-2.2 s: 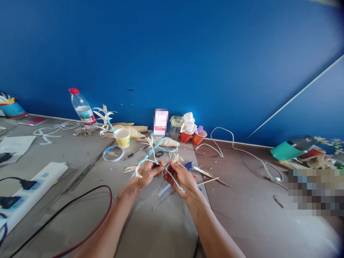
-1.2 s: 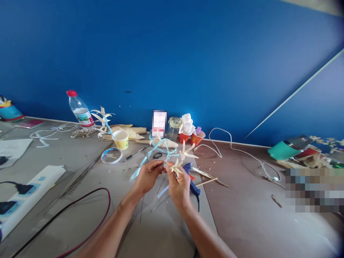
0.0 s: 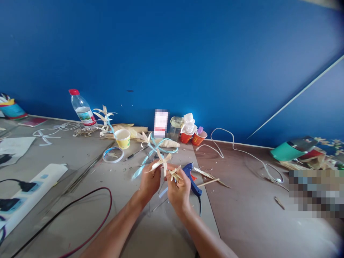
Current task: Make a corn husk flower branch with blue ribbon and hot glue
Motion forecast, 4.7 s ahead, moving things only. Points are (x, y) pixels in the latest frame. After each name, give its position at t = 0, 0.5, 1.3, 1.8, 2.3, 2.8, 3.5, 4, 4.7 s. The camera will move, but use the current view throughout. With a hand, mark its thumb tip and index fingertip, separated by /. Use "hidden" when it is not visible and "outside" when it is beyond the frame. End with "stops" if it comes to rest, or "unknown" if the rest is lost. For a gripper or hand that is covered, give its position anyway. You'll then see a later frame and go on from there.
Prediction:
corn husk flower branch with blue ribbon: (163, 161) (166, 160) (167, 161) (167, 160) (167, 161) (170, 161) stops
left hand: (162, 166)/(166, 169) (167, 165)/(165, 172) (169, 168)/(164, 177) (164, 163)/(166, 164) (162, 162)/(163, 163) (165, 164)/(167, 166) (165, 162)/(165, 163) (166, 165)/(168, 166) (167, 168)/(166, 164)
right hand: (167, 171)/(165, 169) (173, 166)/(174, 157) (169, 168)/(168, 164) (170, 167)/(170, 167) (168, 168)/(168, 169) (170, 167)/(171, 170) (169, 172)/(171, 170) (172, 170)/(172, 166) (170, 170)/(168, 170)

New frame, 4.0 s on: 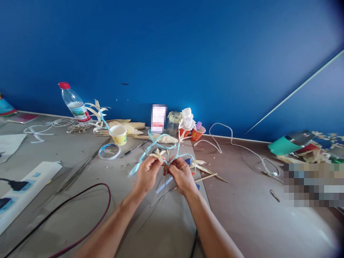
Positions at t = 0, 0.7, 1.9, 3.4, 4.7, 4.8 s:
corn husk flower branch with blue ribbon: (168, 159) (167, 159) (168, 157) (154, 152) stops
blue hot glue gun: (189, 166) (189, 166) (189, 166) (182, 174) (171, 183) (170, 184)
left hand: (163, 161)/(164, 162) (164, 164)/(163, 161) (167, 164)/(165, 162) (152, 155)/(148, 159) stops
right hand: (169, 166)/(169, 162) (167, 166)/(165, 166) (169, 164)/(166, 167) (187, 181)/(189, 168) unknown

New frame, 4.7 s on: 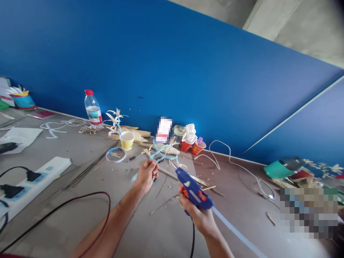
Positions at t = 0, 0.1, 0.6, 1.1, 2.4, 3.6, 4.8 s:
corn husk flower branch with blue ribbon: (160, 158) (160, 158) (163, 160) (163, 160) (162, 160) (159, 160) (170, 164)
blue hot glue gun: (181, 185) (181, 185) (173, 180) (171, 181) (171, 181) (188, 183) (193, 182)
left hand: (158, 161)/(154, 165) (159, 161)/(154, 165) (160, 164)/(158, 165) (161, 166)/(159, 164) (161, 165)/(158, 165) (156, 159)/(154, 164) (166, 169)/(165, 170)

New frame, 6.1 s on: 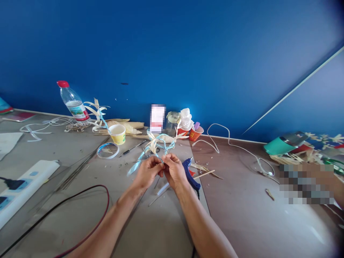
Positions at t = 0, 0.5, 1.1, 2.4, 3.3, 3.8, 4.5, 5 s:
left hand: (166, 165)/(162, 166) (161, 160)/(158, 166) (163, 161)/(163, 160) (158, 158)/(158, 157) (158, 158)/(159, 159) (155, 155)/(155, 155) stops
right hand: (163, 156)/(167, 160) (161, 161)/(161, 158) (162, 159)/(163, 157) (161, 160)/(163, 159) (162, 160)/(163, 160) (160, 162)/(160, 158) (157, 164)/(157, 164) (156, 164)/(159, 162)

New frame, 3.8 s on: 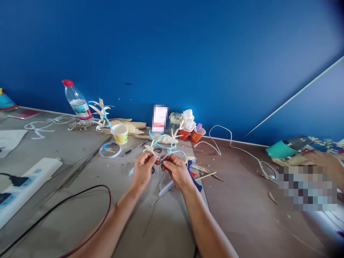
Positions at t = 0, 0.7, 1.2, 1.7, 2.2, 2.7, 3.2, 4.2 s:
corn husk flower branch with blue ribbon: (163, 156) (163, 157) (160, 155) (155, 153) (157, 155) (158, 155) (161, 155) (161, 157)
right hand: (163, 162)/(163, 159) (159, 164)/(159, 164) (159, 164)/(162, 162) (161, 161)/(162, 161) (167, 157)/(166, 156) (167, 157)/(166, 157) (169, 159)/(165, 159) (169, 165)/(161, 162)

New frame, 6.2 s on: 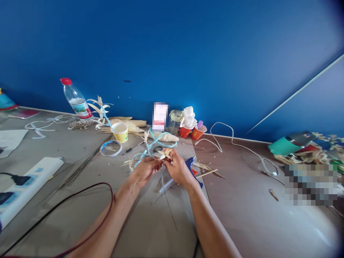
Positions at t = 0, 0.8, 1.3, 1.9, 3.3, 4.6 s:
left hand: (165, 160)/(163, 161) (157, 157)/(155, 158) (164, 160)/(161, 162) (163, 161)/(162, 163) (164, 164)/(164, 165) (163, 165)/(161, 165)
right hand: (167, 161)/(165, 152) (187, 180)/(191, 169) (161, 157)/(161, 159) (164, 159)/(162, 164) (162, 162)/(158, 158) (159, 164)/(161, 161)

